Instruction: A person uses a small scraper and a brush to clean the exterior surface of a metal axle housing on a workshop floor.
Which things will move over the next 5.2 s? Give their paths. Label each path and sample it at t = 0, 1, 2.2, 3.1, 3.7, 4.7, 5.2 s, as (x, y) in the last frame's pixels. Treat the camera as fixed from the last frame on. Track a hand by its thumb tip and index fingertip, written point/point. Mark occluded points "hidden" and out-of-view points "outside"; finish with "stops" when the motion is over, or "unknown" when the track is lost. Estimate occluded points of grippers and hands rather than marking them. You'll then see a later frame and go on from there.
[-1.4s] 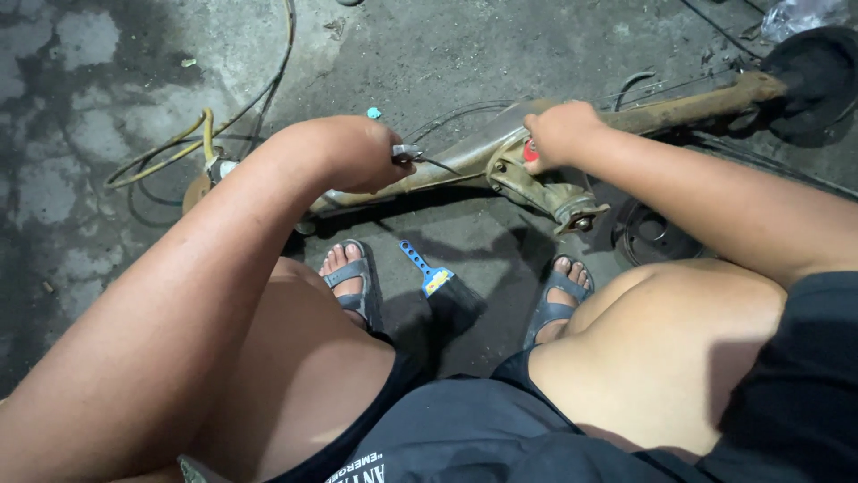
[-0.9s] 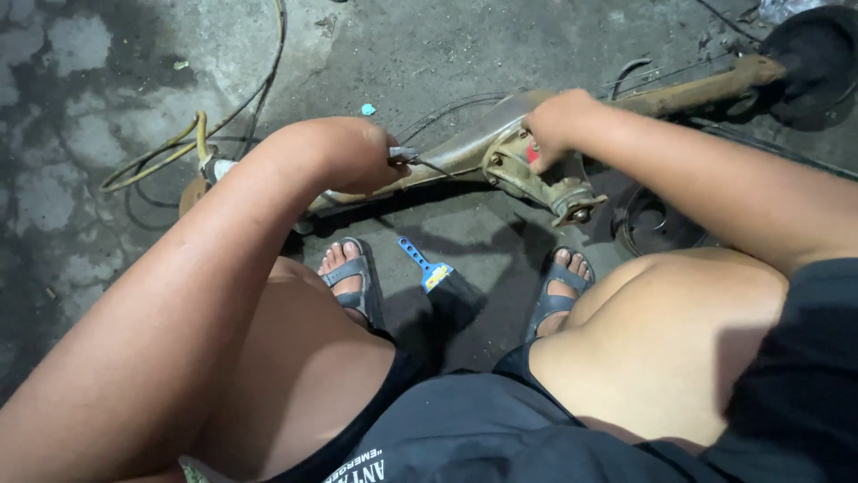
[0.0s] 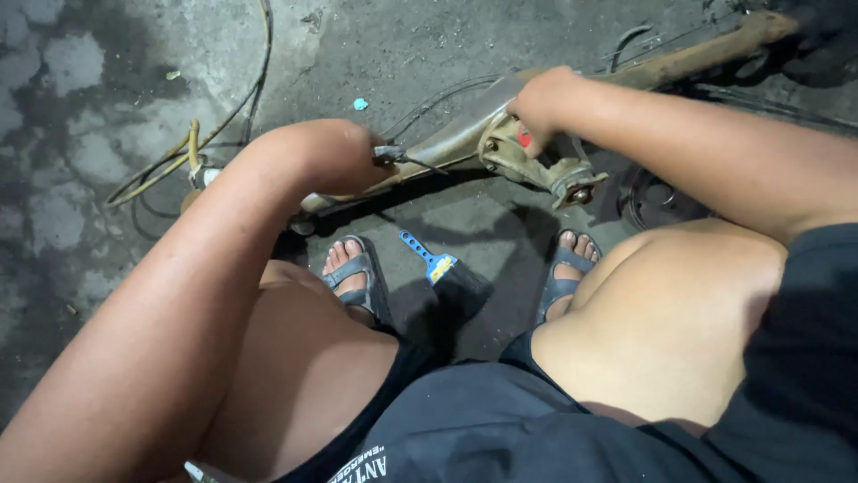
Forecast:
red round wire brush: (524, 137) (507, 127) (521, 132) (515, 153) stops
left hand: (396, 173)/(365, 182) (392, 172)/(386, 172) (392, 175)/(391, 173) (403, 157)/(398, 165) (403, 177)/(395, 178) stops
right hand: (527, 164)/(519, 118) (496, 142)/(522, 119) (504, 150)/(534, 123) (511, 167)/(522, 123) (511, 175)/(520, 129) (511, 179)/(520, 128) (517, 174)/(523, 128)

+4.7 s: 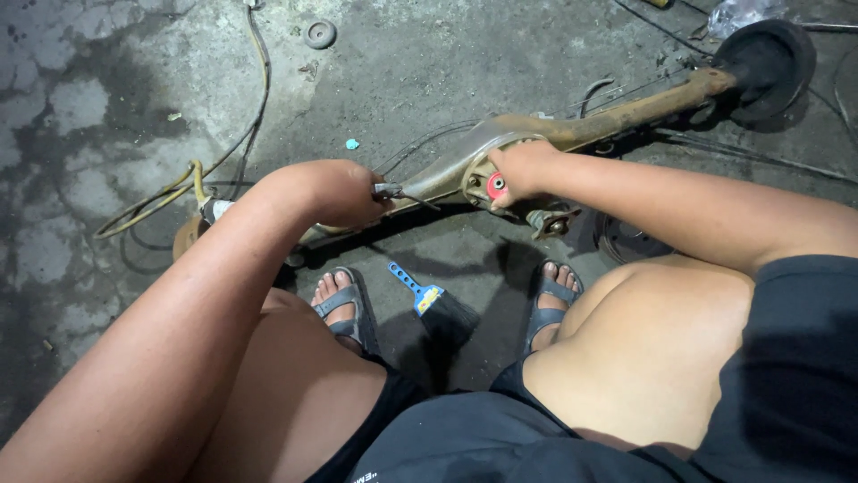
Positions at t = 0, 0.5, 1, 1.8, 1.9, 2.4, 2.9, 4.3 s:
red round wire brush: (497, 186) (498, 188) (496, 189) (496, 181) (490, 171) (496, 179) (493, 180) (498, 184)
right hand: (492, 212)/(498, 166) (497, 207)/(500, 166) (499, 207)/(487, 164) (495, 198)/(492, 160) (495, 194)/(497, 157) (495, 200)/(496, 159) stops

